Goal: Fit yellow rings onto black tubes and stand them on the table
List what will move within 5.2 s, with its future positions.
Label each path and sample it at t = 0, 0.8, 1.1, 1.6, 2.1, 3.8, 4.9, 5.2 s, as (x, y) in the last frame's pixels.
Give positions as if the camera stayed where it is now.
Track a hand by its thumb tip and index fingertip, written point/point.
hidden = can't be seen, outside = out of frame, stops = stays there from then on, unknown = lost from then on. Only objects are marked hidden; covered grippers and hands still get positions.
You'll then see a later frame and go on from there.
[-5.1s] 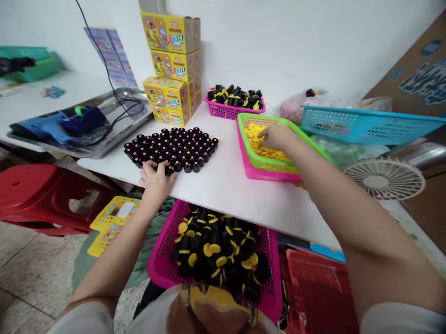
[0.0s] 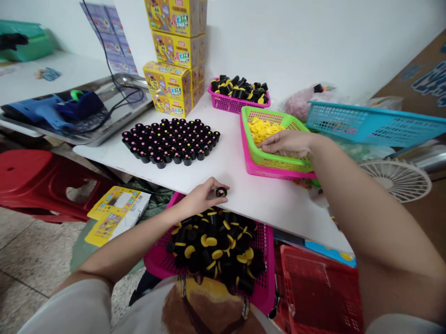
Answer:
black tube: (221, 193) (220, 208) (217, 210) (218, 231) (222, 240) hidden hidden hidden
yellow ring with tab: hidden (234, 203) (226, 212) (219, 223) (223, 234) hidden hidden hidden
black tube: hidden hidden hidden hidden hidden hidden (223, 198) (218, 210)
yellow ring with tab: hidden hidden hidden hidden hidden hidden (242, 199) (225, 211)
left hand: (227, 200)/(223, 191) (226, 220)/(221, 206) (221, 222)/(221, 210) (213, 212)/(209, 213) (217, 222)/(217, 219) (202, 158)/(198, 152) (231, 208)/(222, 195) (226, 220)/(224, 203)
right hand: (261, 148)/(260, 147) (238, 194)/(245, 213) (235, 200)/(238, 218) (214, 238)/(219, 220) (230, 258)/(223, 233) (264, 155)/(261, 155) (245, 191)/(235, 187) (226, 206)/(219, 196)

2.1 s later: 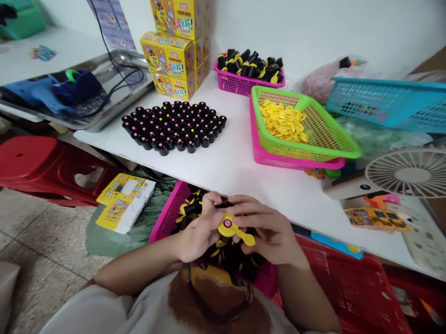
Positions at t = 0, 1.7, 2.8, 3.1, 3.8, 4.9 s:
black tube: hidden hidden (229, 188) (224, 200) (218, 202) (230, 222)
yellow ring with tab: hidden hidden (251, 189) (232, 201) (223, 205) (235, 217)
left hand: (223, 213)/(222, 209) (206, 144)/(202, 138) (238, 199)/(228, 184) (232, 211)/(231, 192) (223, 203)/(225, 185) (235, 229)/(239, 207)
right hand: (237, 251)/(230, 225) (274, 141)/(270, 142) (255, 180)/(243, 176) (232, 196)/(225, 185) (228, 201)/(223, 199) (234, 223)/(221, 203)

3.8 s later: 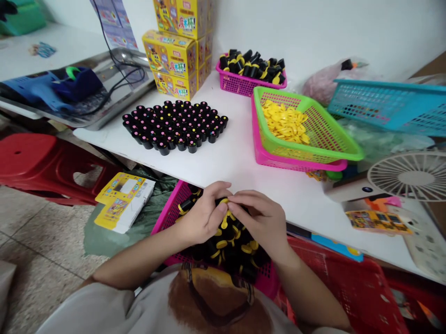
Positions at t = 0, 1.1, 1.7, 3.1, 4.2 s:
black tube: (220, 203) (233, 224) hidden hidden hidden
yellow ring with tab: (225, 206) (238, 219) hidden hidden hidden
black tube: hidden hidden hidden (234, 196) (235, 234)
yellow ring with tab: hidden hidden hidden (243, 194) (236, 223)
left hand: (226, 204)/(227, 186) (237, 231)/(243, 209) (217, 189)/(225, 172) (240, 208)/(242, 188) (236, 205)/(231, 208)
right hand: (231, 203)/(226, 200) (237, 225)/(223, 204) (294, 165)/(296, 134) (256, 206)/(246, 200) (240, 230)/(238, 217)

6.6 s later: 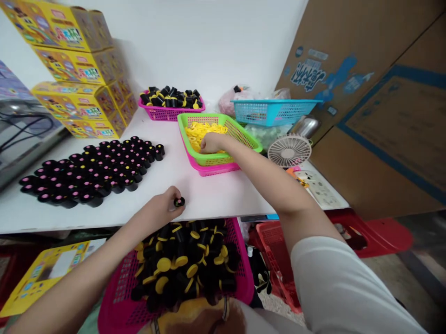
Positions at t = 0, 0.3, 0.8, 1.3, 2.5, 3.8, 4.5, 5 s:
black tube: (179, 202) (182, 208) (164, 211) (164, 227) (171, 231) (182, 256) (161, 267) hidden
yellow ring with tab: hidden hidden (171, 202) (164, 220) (174, 223) (180, 246) (169, 266) hidden
black tube: hidden hidden (150, 160) (150, 160) (150, 160) (150, 160) (150, 160) (161, 164)
left hand: (184, 206)/(180, 199) (188, 213)/(184, 206) (177, 218)/(164, 196) (163, 226)/(161, 220) (169, 229)/(167, 219) (172, 235)/(177, 223) (174, 279)/(176, 253) (157, 155)/(154, 150)
right hand: (202, 153)/(202, 153) (209, 142)/(217, 144) (190, 205)/(171, 199) (191, 228)/(155, 228) (201, 234)/(180, 231) (181, 258)/(170, 240) (179, 263)/(166, 222) (217, 157)/(206, 160)

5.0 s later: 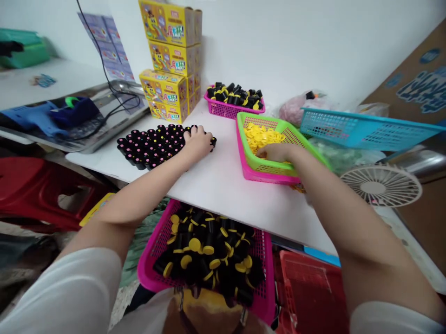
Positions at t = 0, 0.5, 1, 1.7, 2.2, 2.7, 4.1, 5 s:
black tube: (214, 155) (217, 159) (225, 196) (215, 193) (215, 206) (213, 222) (209, 245) hidden
yellow ring with tab: hidden hidden hidden (235, 191) (254, 195) (221, 222) (221, 230) hidden
black tube: (213, 141) (213, 141) (213, 141) (213, 141) (213, 141) (213, 141) (213, 141) (218, 168)
left hand: (212, 145)/(210, 140) (218, 160)/(215, 151) (229, 202)/(226, 191) (219, 199)/(215, 186) (217, 213)/(214, 202) (221, 233)/(224, 219) (206, 222)/(219, 211) (215, 144)/(214, 137)

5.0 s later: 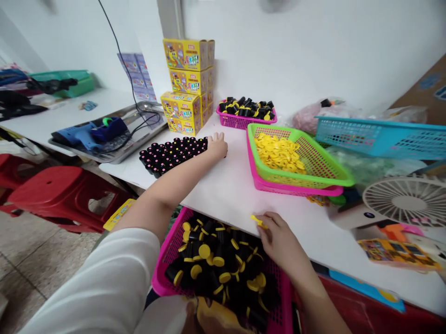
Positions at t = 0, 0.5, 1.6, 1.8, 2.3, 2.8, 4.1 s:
black tube: (228, 180) (231, 196) (225, 259) (226, 266) (228, 271) (218, 278) hidden
yellow ring with tab: (258, 221) (258, 223) (225, 249) (228, 256) (231, 268) (224, 275) hidden
left hand: (226, 153)/(225, 147) (231, 202)/(232, 191) (219, 237)/(217, 230) (225, 239)/(228, 235) (221, 264)/(224, 250) (225, 296)/(229, 271) (221, 214)/(223, 213)
right hand: (261, 224)/(253, 216) (263, 220)/(263, 222) (219, 267)/(229, 243) (230, 271)/(227, 252) (244, 276)/(244, 260) (220, 275)/(210, 258) (275, 174)/(268, 173)

